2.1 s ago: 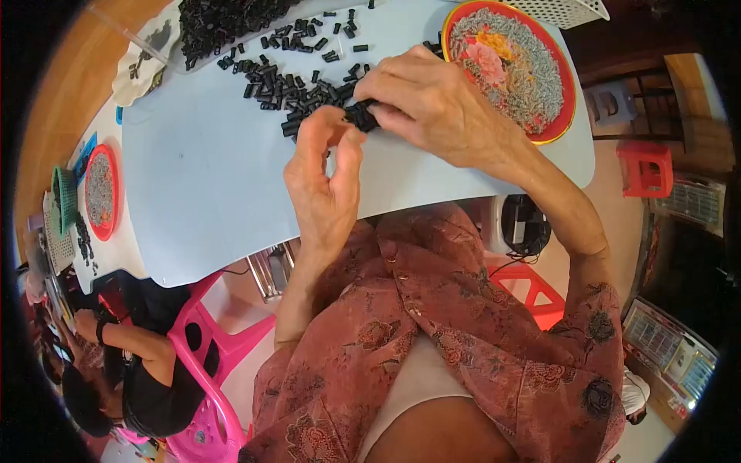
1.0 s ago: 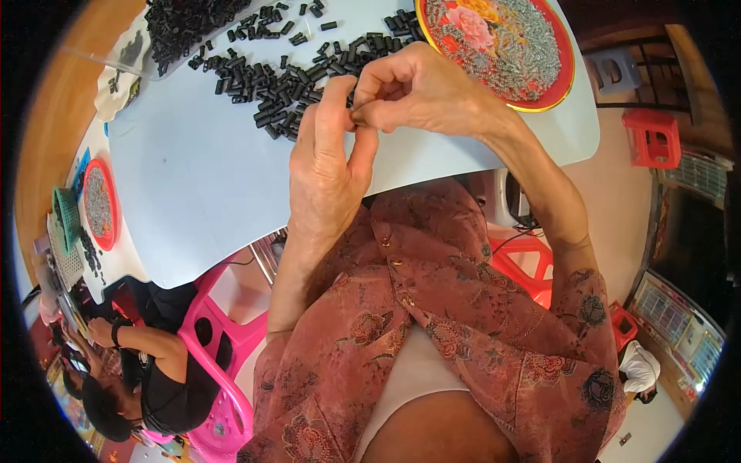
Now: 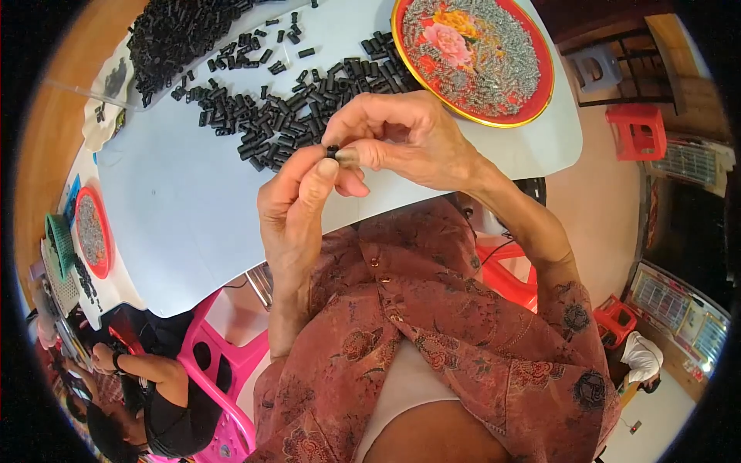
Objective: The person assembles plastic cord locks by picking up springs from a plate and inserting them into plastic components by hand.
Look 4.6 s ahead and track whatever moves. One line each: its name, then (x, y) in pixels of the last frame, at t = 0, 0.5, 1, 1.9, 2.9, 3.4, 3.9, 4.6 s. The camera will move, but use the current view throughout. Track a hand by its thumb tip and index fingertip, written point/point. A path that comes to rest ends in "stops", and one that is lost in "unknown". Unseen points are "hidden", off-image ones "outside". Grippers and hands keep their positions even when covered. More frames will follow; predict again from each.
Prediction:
black plastic cord lock body: (332, 152) (332, 161) (353, 163) (356, 157) (354, 162) (356, 159) (340, 146) (338, 152)
small metal spring: hidden hidden hidden hidden hidden (407, 47) (334, 137) (331, 144)
left hand: (327, 164)/(346, 154) (335, 169)/(345, 163) (356, 174)/(360, 168) (359, 169)/(358, 163) (360, 171)/(359, 165) (360, 168)/(359, 162) (344, 157)/(355, 152) (344, 161)/(349, 156)
right hand: (348, 154)/(336, 148) (350, 162)/(346, 159) (444, 17)/(431, 13) (424, 42)/(427, 36) (455, 31)/(452, 27) (415, 49)/(414, 49) (349, 126)/(336, 113) (344, 145)/(336, 135)

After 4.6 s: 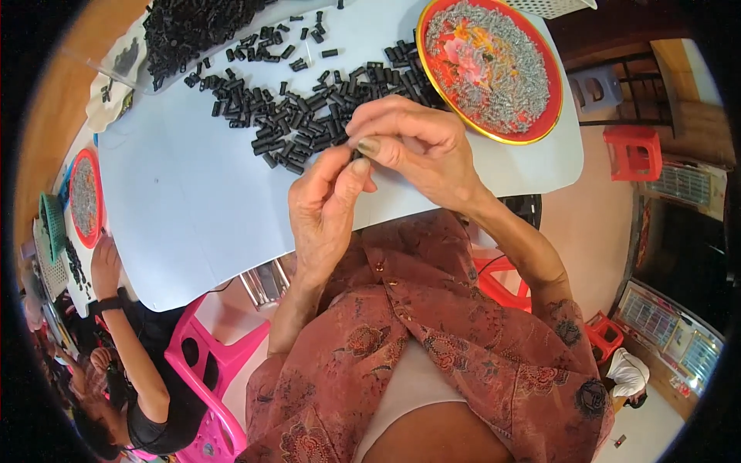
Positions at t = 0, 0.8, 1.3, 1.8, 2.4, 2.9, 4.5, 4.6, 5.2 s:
black plastic cord lock body: (357, 155) (358, 172) (351, 164) (352, 164) (352, 163) (355, 169) (348, 158) (350, 158) (342, 154)
black plastic cord lock plunger: hidden (325, 35) (337, 81) (356, 153) (353, 156) (355, 165) (348, 151) (348, 150) (343, 145)
left hand: (363, 165)/(366, 160) (359, 184)/(356, 173) (357, 177)/(353, 168) (356, 176)/(352, 167) (355, 177)/(351, 168) (358, 181)/(355, 170) (350, 168)/(352, 154) (351, 168)/(353, 154) (338, 164)/(345, 150)
right hand: (367, 149)/(359, 139) (334, 32)/(322, 27) (373, 103)/(353, 91) (369, 150)/(355, 139) (370, 153)/(357, 145) (375, 157)/(364, 154) (360, 155)/(347, 139) (361, 154)/(347, 141) (355, 172)/(335, 135)

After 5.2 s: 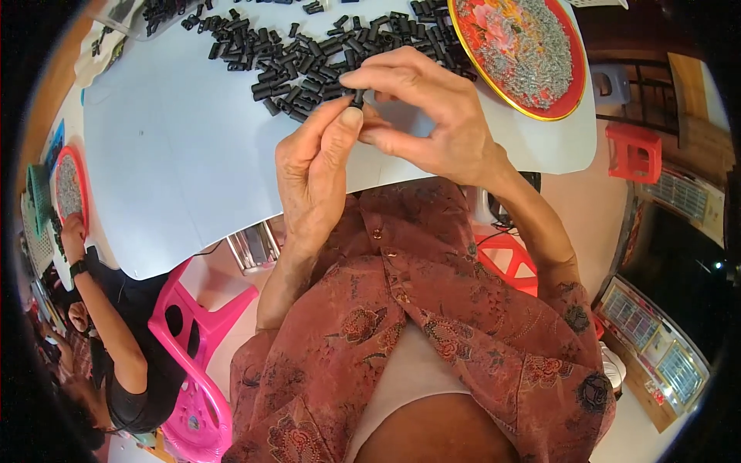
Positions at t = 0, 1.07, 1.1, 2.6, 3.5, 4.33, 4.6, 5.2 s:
black plastic cord lock body: hidden hidden hidden hidden (350, 55) (376, 95) (363, 100) (373, 115)
left hand: (352, 113)/(358, 100) (324, 100)/(344, 105) (323, 98)/(344, 104) (363, 109)/(376, 120) (329, 80)/(366, 82) (378, 104)/(379, 103) (362, 119)/(369, 116) (375, 124)/(378, 123)
right hand: (369, 125)/(353, 80) (345, 115)/(343, 81) (347, 115)/(344, 77) outside (367, 66)/(354, 50) (396, 95)/(387, 90) (449, 68)/(442, 52) (492, 17)/(494, 13)

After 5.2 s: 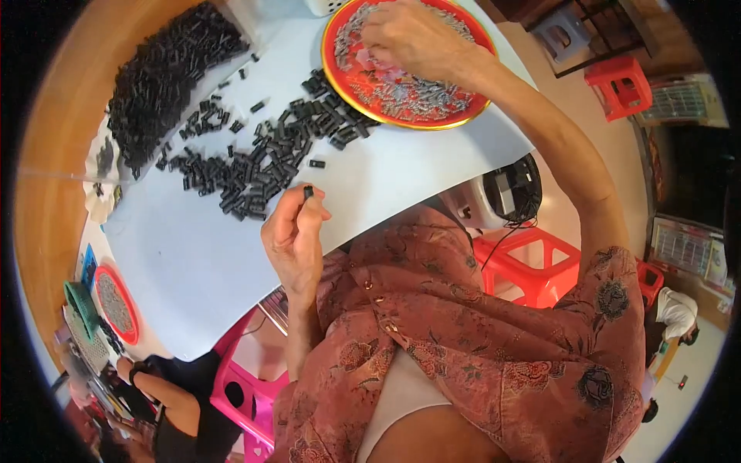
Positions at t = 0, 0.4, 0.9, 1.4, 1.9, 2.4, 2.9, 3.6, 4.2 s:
black plastic cord lock body: (308, 193) (309, 186) (310, 188) (307, 194) (305, 199) (301, 197) (283, 195) (288, 195) (291, 193)
small metal spring: hidden (299, 169) (291, 185) (286, 188) hidden hidden hidden hidden hidden
black plastic cord lock plunger: (255, 58) (255, 58) (255, 58) (255, 58) (262, 54) (248, 76) (281, 186) (294, 165) (282, 184)
left hand: (311, 201)/(316, 197) (315, 195)/(317, 194) (314, 197)/(321, 192) (311, 206)/(307, 202) (309, 213)/(303, 205) (307, 210)/(301, 205) (287, 204)/(292, 197) (292, 204)/(296, 201) (298, 204)/(296, 200)
right hand: (371, 55)/(371, 49) (319, 160)/(306, 158) (309, 177)/(299, 174) (297, 174)/(294, 170) (269, 56)/(261, 50) (250, 74)/(248, 75) (292, 184)/(279, 177) (299, 159)/(288, 159) (289, 179)/(275, 168)

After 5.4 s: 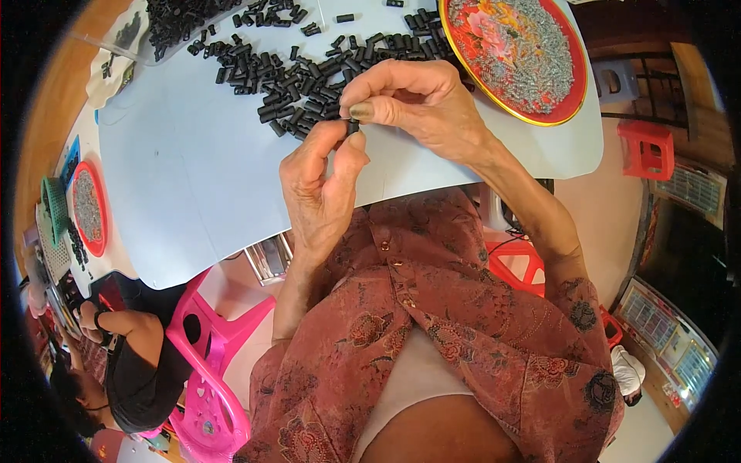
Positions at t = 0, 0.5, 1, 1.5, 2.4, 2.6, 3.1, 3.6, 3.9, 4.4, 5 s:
black plastic cord lock body: (352, 126) (344, 123) (342, 118) (343, 117) (348, 116) (348, 112) (347, 115) (346, 119) hidden hidden hidden
left hand: (357, 140)/(354, 138) (348, 139)/(348, 144) (336, 131)/(338, 121) (342, 131)/(347, 121) (344, 126)/(352, 117) (343, 123)/(349, 115) (339, 121)/(347, 129) (329, 115)/(341, 134) (316, 123)/(344, 127) (337, 125)/(357, 136) (338, 126)/(351, 124)
right hand: (361, 114)/(347, 103) (358, 127)/(341, 111) (351, 138)/(329, 107) (356, 119)/(336, 101) (360, 135)/(333, 96) (356, 133)/(337, 100) (348, 135)/(341, 109) (349, 127)/(339, 103) (395, 79)/(392, 45) outside (373, 42)/(342, 19)

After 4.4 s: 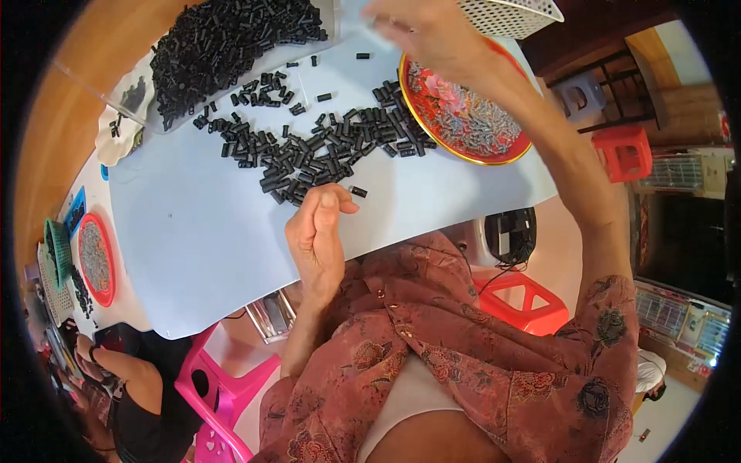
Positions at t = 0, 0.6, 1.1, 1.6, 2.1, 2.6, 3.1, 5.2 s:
black plastic cord lock body: hidden (336, 116) (337, 171) (340, 191) stops
left hand: (327, 192)/(343, 199) (327, 192)/(337, 190) (327, 180)/(332, 167) (343, 201)/(347, 200) stops
right hand: (382, 27)/(378, 13) (349, 119)/(323, 103) (359, 176)/(337, 153) (358, 188)/(347, 181) (445, 84)/(441, 81) (439, 73)/(439, 77) (429, 87)/(430, 80) (332, 68)/(328, 61)

